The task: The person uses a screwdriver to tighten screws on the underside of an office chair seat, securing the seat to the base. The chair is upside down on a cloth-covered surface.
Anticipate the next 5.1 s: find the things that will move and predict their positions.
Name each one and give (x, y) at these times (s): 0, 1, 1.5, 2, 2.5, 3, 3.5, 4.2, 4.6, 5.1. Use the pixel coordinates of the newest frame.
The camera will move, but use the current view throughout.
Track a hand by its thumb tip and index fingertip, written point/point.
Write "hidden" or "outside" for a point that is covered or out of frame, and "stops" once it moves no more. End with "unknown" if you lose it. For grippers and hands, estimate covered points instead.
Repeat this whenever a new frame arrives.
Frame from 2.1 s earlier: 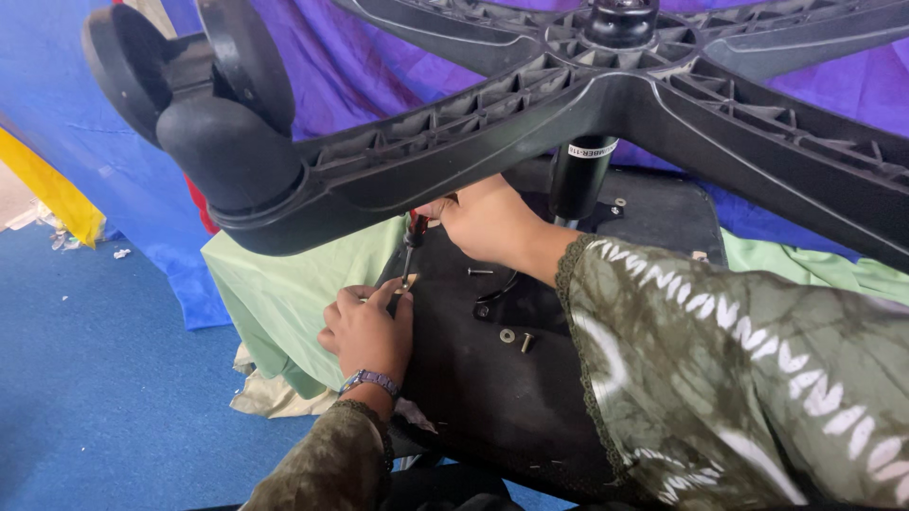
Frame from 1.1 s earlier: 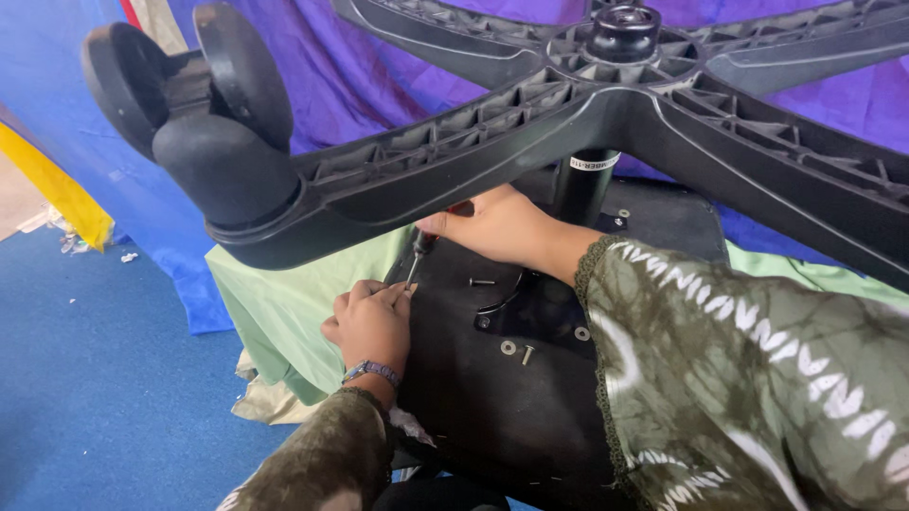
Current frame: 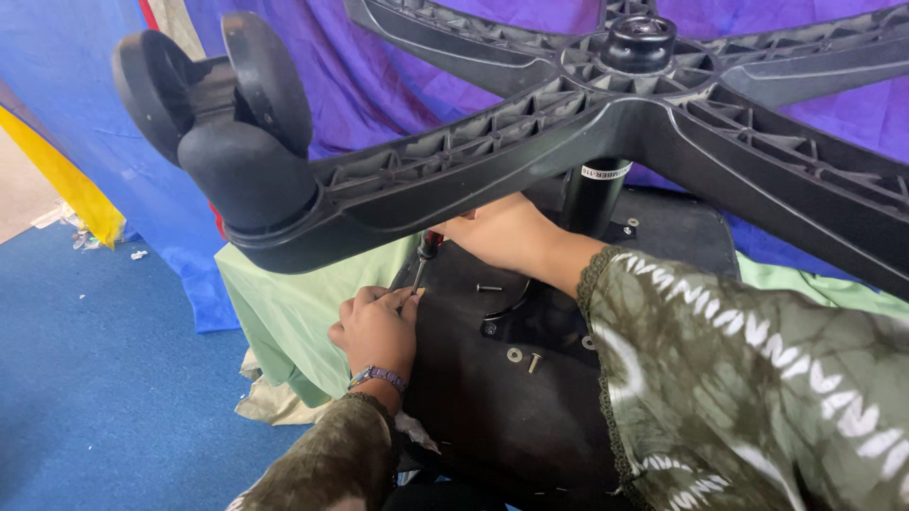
red and black screwdriver: (428, 247) (422, 243) (417, 248) (411, 251) (412, 263) (422, 254) (426, 249) (430, 246) (429, 250) (438, 244)
left hand: (418, 299)/(413, 293) (415, 297)/(409, 291) (417, 300)/(411, 293) (418, 301)/(414, 299) (416, 305)/(412, 296) (400, 311)/(410, 300) (401, 307)/(406, 298) (406, 307)/(408, 305) (409, 311)/(409, 300) (402, 267)/(383, 243)
right hand: (428, 216)/(424, 214) (445, 222)/(436, 214) (419, 206)/(420, 204) (409, 213)/(411, 208) (411, 227)/(413, 219) (423, 231)/(422, 225) (434, 223)/(425, 215) (444, 213)/(436, 219) (436, 210)/(434, 217) (451, 220)/(441, 203)

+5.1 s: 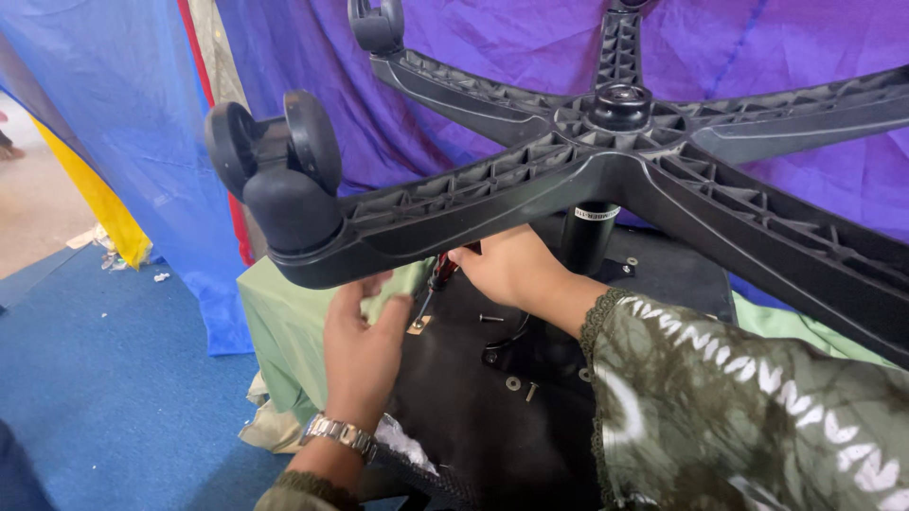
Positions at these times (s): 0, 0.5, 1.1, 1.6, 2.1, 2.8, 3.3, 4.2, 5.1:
red and black screwdriver: (439, 274) (453, 267) (451, 269) (442, 268) (435, 267) (427, 271) (425, 275) (421, 286) (425, 284)
left hand: (403, 296)/(386, 272) (399, 195)/(410, 183) (336, 165)/(377, 166) (406, 317)/(392, 293) (410, 325)/(406, 318) (414, 326)/(408, 317) (413, 326)/(402, 317) (412, 335)/(405, 321) (399, 333)/(399, 323)
right hand: (452, 252)/(443, 236) (469, 246)/(458, 226) (466, 254)/(450, 231) (461, 253)/(443, 217) (440, 250)/(425, 204) (430, 258)/(415, 217) (426, 264)/(416, 229) (422, 283)/(409, 249) (429, 277)/(415, 240)

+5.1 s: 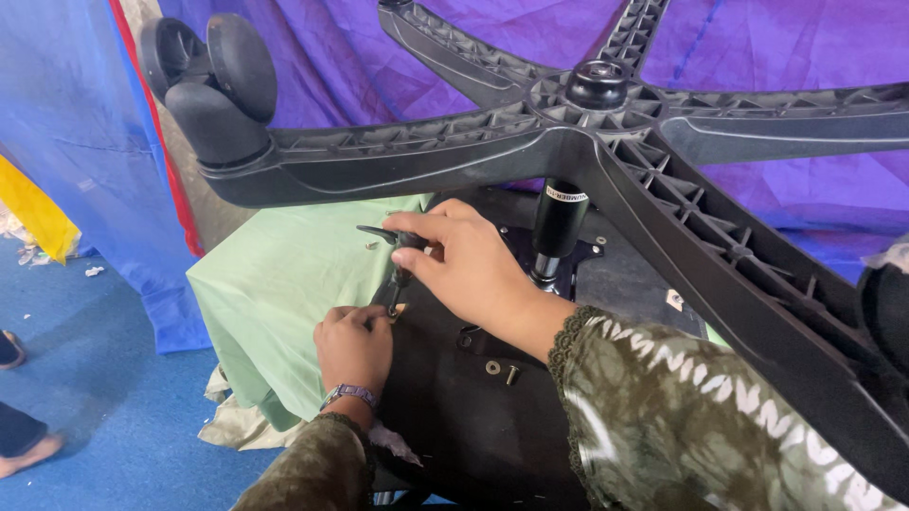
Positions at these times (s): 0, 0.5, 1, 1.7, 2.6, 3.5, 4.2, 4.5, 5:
red and black screwdriver: (402, 268) (404, 267) (403, 266) (407, 274) (424, 283) (427, 292) (428, 296) (423, 284) (425, 298)
left hand: (381, 318)/(381, 307) (385, 317)/(387, 309) (385, 318)/(388, 308) (391, 317)/(391, 306) (395, 317)/(396, 307) stops
right hand: (406, 261)/(393, 223) (404, 256)/(397, 221) (417, 256)/(388, 218) (403, 271)/(394, 236) (425, 275)/(438, 264) (423, 286)/(432, 271) (446, 303)/(436, 293) (439, 290)/(425, 272) (444, 304)/(432, 294)

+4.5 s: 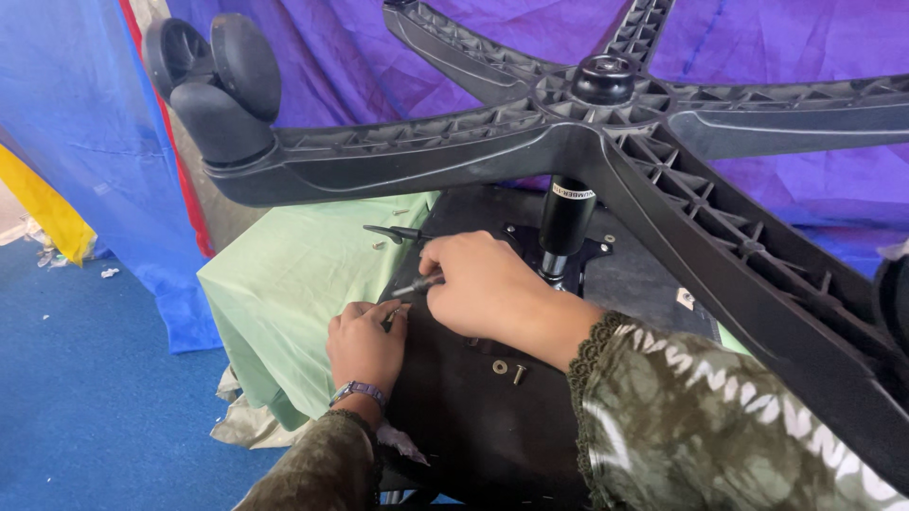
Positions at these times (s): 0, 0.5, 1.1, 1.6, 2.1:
red and black screwdriver: (426, 282) (428, 296) (435, 295) (437, 314) (425, 292)
right hand: (443, 288)/(428, 270) (447, 302)/(435, 292) (451, 297)/(442, 286) (460, 310)/(450, 305) (439, 295)/(430, 289)

